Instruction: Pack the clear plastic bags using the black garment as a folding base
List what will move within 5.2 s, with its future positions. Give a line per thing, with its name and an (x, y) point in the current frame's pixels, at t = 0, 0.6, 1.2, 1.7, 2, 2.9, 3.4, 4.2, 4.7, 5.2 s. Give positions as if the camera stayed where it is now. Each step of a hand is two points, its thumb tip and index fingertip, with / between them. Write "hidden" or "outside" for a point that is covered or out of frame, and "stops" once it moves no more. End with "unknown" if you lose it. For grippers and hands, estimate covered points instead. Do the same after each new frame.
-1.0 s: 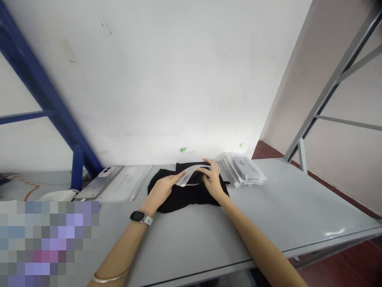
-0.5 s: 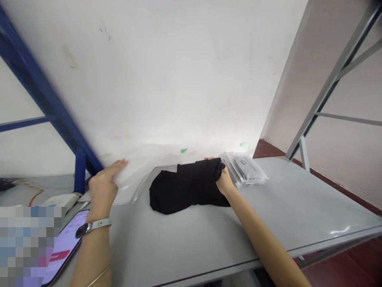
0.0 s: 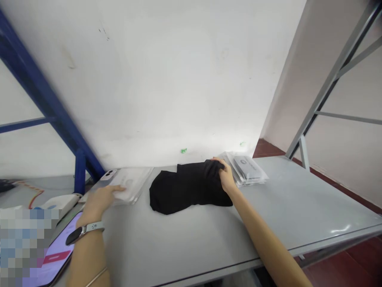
clear plastic bag: (248, 167) (248, 167) (248, 167) (248, 167) (248, 167) (248, 167) (248, 167) (247, 167) (228, 154) (191, 176)
black garment: (211, 172) (201, 179) (196, 179) (190, 176) (182, 178) (184, 151) (189, 192) stops
left hand: (110, 197)/(124, 189) (121, 185)/(133, 180) (192, 188)/(194, 179) (168, 174)/(171, 171) (148, 174)/(152, 169) (149, 152)/(150, 150) (156, 194)/(158, 192) (180, 199)/(176, 181) (175, 184)/(163, 166) (176, 187)/(179, 178)
right hand: (217, 168)/(212, 161) (210, 175)/(198, 175) (206, 179)/(204, 174) (211, 173)/(206, 165) (212, 175)/(208, 172) (229, 143)/(228, 142) (224, 188)/(219, 185) (237, 172)/(231, 162) (227, 165)/(222, 154) (208, 188)/(205, 182)

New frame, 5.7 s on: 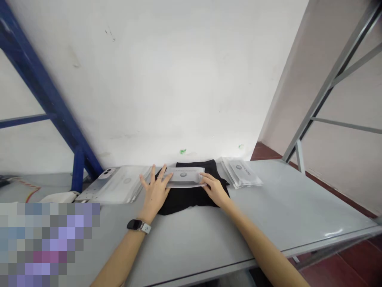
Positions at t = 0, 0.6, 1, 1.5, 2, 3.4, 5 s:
clear plastic bag: (184, 176) (183, 177) (183, 177) (192, 172) (192, 173) (195, 176) (122, 184)
black garment: hidden hidden hidden hidden hidden (201, 182) (208, 178)
left hand: (166, 184)/(173, 174) (191, 191)/(196, 188) (198, 186)/(198, 190) (177, 179)/(177, 183) (173, 181)/(173, 186) (189, 188)/(194, 189) (117, 192)/(132, 179)
right hand: (205, 185)/(198, 186) (205, 185)/(204, 188) (202, 185)/(201, 188) (216, 174)/(214, 179) (217, 176)/(215, 180) (203, 182)/(199, 176) (218, 179)/(208, 170)

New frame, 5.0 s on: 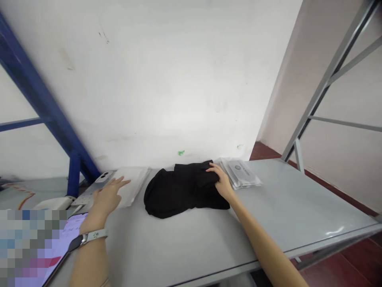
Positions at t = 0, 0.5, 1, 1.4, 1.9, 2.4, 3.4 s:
black garment: (207, 179) (206, 183) (203, 182) (186, 180) (190, 185) (174, 183) (182, 180)
left hand: (115, 196)/(130, 182) (174, 187)/(180, 179) (183, 198)/(185, 185) (166, 178)/(166, 170) (184, 189)/(184, 179) (176, 179)/(172, 166) (158, 174)/(155, 178)
right hand: (217, 180)/(206, 171) (215, 174)/(217, 175) (211, 180)/(212, 175) (191, 172)/(193, 161) (203, 179)/(203, 174) (172, 169)/(168, 160) (209, 164)/(206, 164)

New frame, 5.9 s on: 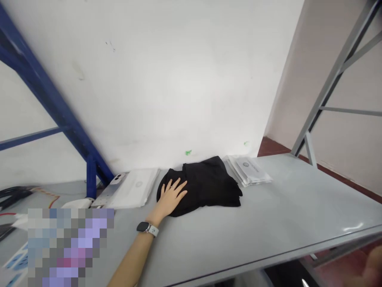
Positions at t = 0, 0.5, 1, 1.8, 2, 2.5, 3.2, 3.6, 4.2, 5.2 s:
clear plastic bag: (251, 169) (251, 169) (251, 169) (225, 150) (192, 176) (193, 176) (190, 178) (192, 175) (199, 174) (198, 176)
left hand: (186, 191)/(187, 182) (186, 192)/(187, 182) (185, 190)/(187, 181) (183, 184)/(176, 168) (180, 184)/(175, 168) (182, 187)/(186, 181) (203, 191)/(206, 191) (196, 183)/(198, 187) (176, 180)/(177, 184) (188, 184)/(193, 186)

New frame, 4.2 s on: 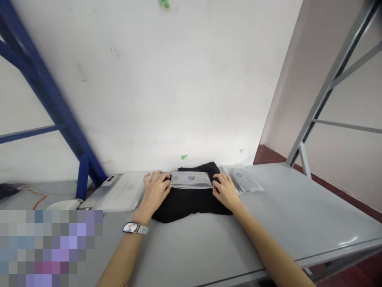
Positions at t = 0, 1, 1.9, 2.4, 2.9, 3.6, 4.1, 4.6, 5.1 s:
clear plastic bag: (191, 179) (189, 182) (161, 173) (146, 179) (122, 188) stops
black garment: hidden (193, 188) (205, 180) (210, 179) (191, 188) (194, 189) (184, 183) (175, 189) (177, 192)
left hand: (169, 185)/(170, 189) (181, 189)/(185, 191) (139, 184)/(154, 170) unknown
right hand: (216, 186)/(213, 188) (199, 187)/(195, 184) (213, 180)/(205, 175) (222, 178)/(215, 169) (210, 185)/(194, 180) (208, 182)/(204, 179) (206, 180)/(200, 172) (207, 183)/(205, 175) (215, 178)/(215, 178)

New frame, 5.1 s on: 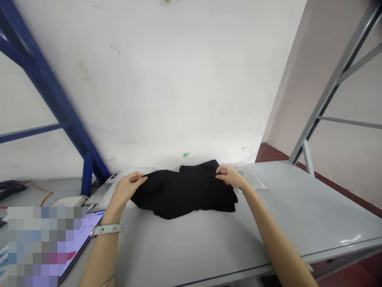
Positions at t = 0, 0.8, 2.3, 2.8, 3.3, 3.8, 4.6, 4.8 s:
clear plastic bag: (248, 176) (248, 176) (247, 176) (215, 151) (193, 178) (183, 176) (187, 175) (190, 173)
black garment: (179, 189) (193, 187) (191, 193) stops
left hand: (149, 177)/(146, 180) (155, 189)/(152, 189) (184, 192)/(183, 180) (181, 182)/(173, 166) (176, 184)/(181, 181) (165, 180)/(173, 175) (173, 181)/(175, 184) (168, 179)/(169, 183)
right hand: (216, 176)/(217, 175) (235, 184)/(234, 185) (234, 176)/(232, 170) (219, 168)/(213, 158) (209, 187)/(206, 182) (201, 183)/(199, 187) (209, 180)/(206, 185) (215, 176)/(213, 180)

